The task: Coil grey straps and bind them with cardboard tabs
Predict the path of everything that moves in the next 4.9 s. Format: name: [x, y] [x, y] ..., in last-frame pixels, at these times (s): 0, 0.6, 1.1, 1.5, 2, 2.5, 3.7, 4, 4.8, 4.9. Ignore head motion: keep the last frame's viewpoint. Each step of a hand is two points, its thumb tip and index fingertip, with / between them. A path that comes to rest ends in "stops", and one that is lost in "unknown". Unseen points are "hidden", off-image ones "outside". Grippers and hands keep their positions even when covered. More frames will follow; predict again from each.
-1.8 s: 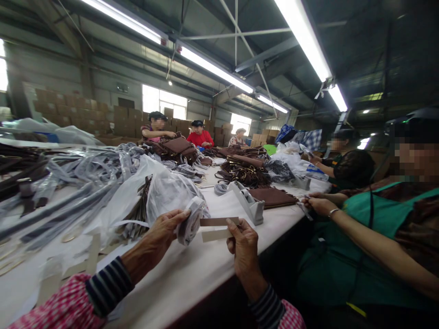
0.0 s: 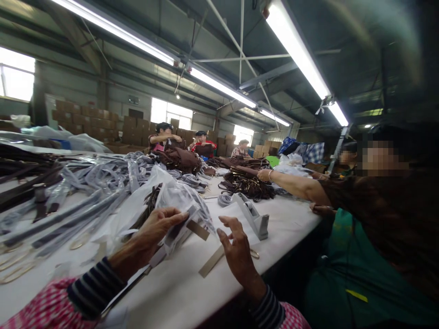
coiled grey strap in plastic wrap: [178, 228] [191, 242] [201, 255] [200, 254] [200, 259] [203, 241] [201, 255] [198, 246] [190, 243] [196, 237]
brown cardboard tab: [197, 229] [196, 255] [197, 260] [199, 264] [200, 269] hidden [203, 262] [198, 245] [196, 239] [197, 238]
left hand: [193, 213]/[186, 225] [205, 233]/[196, 245] [207, 265]/[200, 277] [203, 265]/[203, 276] [200, 258]/[201, 263] [200, 250]/[200, 258] [204, 269]/[206, 264] [202, 258]/[201, 261] [197, 237]/[192, 247] [198, 238]/[194, 247]
right hand: [219, 233]/[215, 223] [203, 269]/[192, 274] [206, 275]/[202, 284] [200, 267]/[200, 275] [197, 268]/[204, 261] [197, 274]/[198, 261] [206, 257]/[205, 261] [207, 249]/[203, 253] [204, 257]/[199, 226] [217, 245]/[212, 219]

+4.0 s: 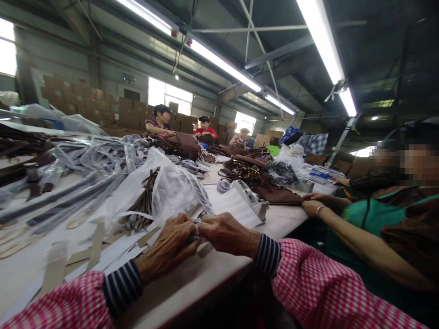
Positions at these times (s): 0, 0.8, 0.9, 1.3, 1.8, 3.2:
coiled grey strap in plastic wrap: [196, 230] [189, 227] [195, 221] [195, 235] [195, 233] hidden
brown cardboard tab: [197, 229] [194, 223] [195, 222] [198, 242] [198, 240] hidden
left hand: [200, 242]/[199, 244] [196, 221]/[190, 231] [196, 223]/[192, 231] [196, 247]/[197, 249] [199, 243]/[196, 245] unknown
right hand: [206, 233]/[201, 237] [202, 241]/[198, 211] [215, 229]/[212, 204] [267, 199]/[265, 203] [265, 201]/[264, 202] [268, 211]/[273, 214]

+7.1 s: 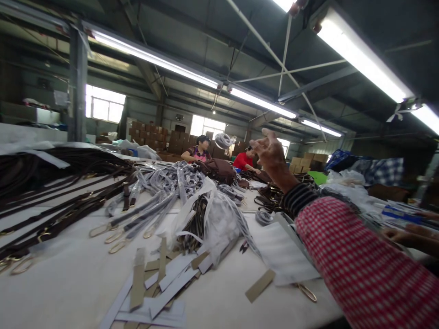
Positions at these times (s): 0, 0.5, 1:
right hand: [248, 145]/[250, 135] [264, 285]/[258, 278] [253, 241]/[252, 239]

